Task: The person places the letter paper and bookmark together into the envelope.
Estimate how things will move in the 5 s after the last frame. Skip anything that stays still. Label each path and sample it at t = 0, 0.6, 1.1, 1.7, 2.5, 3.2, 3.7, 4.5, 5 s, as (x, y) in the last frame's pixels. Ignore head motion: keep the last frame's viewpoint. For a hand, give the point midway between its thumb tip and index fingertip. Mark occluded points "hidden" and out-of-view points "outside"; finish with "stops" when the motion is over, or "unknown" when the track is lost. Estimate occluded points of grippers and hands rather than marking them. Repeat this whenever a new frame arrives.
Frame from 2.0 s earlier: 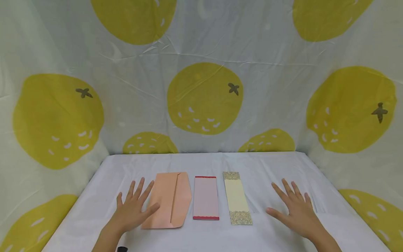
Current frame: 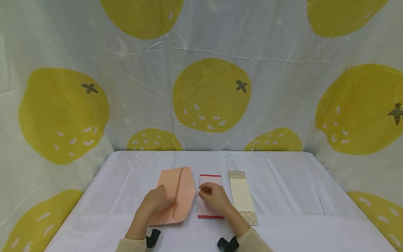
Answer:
left hand: (172, 195) (171, 193) (172, 190) (179, 189) stops
right hand: (203, 192) (196, 191) (197, 193) (198, 193) (197, 192) (201, 186) (220, 184) (225, 193) (225, 196)

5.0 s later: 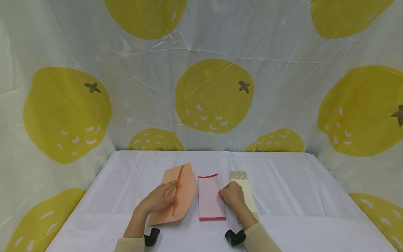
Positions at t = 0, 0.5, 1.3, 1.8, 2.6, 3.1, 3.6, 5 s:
pink letter paper with red edges: (211, 197) (210, 198) (215, 190) (211, 187) (198, 188) (192, 190) (187, 191) (179, 194)
right hand: (227, 196) (225, 193) (230, 186) (227, 183) (213, 184) (208, 184) (202, 185) (190, 191)

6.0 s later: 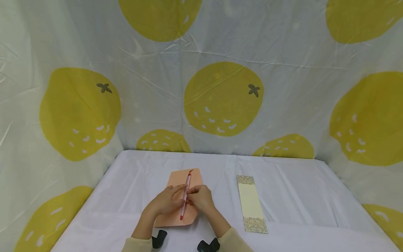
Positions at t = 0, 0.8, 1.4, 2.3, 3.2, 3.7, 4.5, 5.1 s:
cream bookmark with patterned ends: (251, 202) (251, 202) (251, 202) (252, 202) (251, 202) (248, 203) (245, 203) (237, 203)
right hand: (191, 197) (228, 191) (260, 195) (263, 198) (264, 199) unknown

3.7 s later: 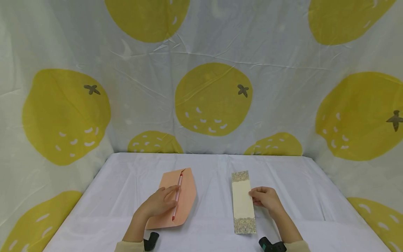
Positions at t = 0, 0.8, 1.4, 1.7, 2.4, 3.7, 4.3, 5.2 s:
cream bookmark with patterned ends: (240, 201) (236, 201) (228, 201) (219, 200) (202, 197) (189, 196) (186, 197) (179, 197)

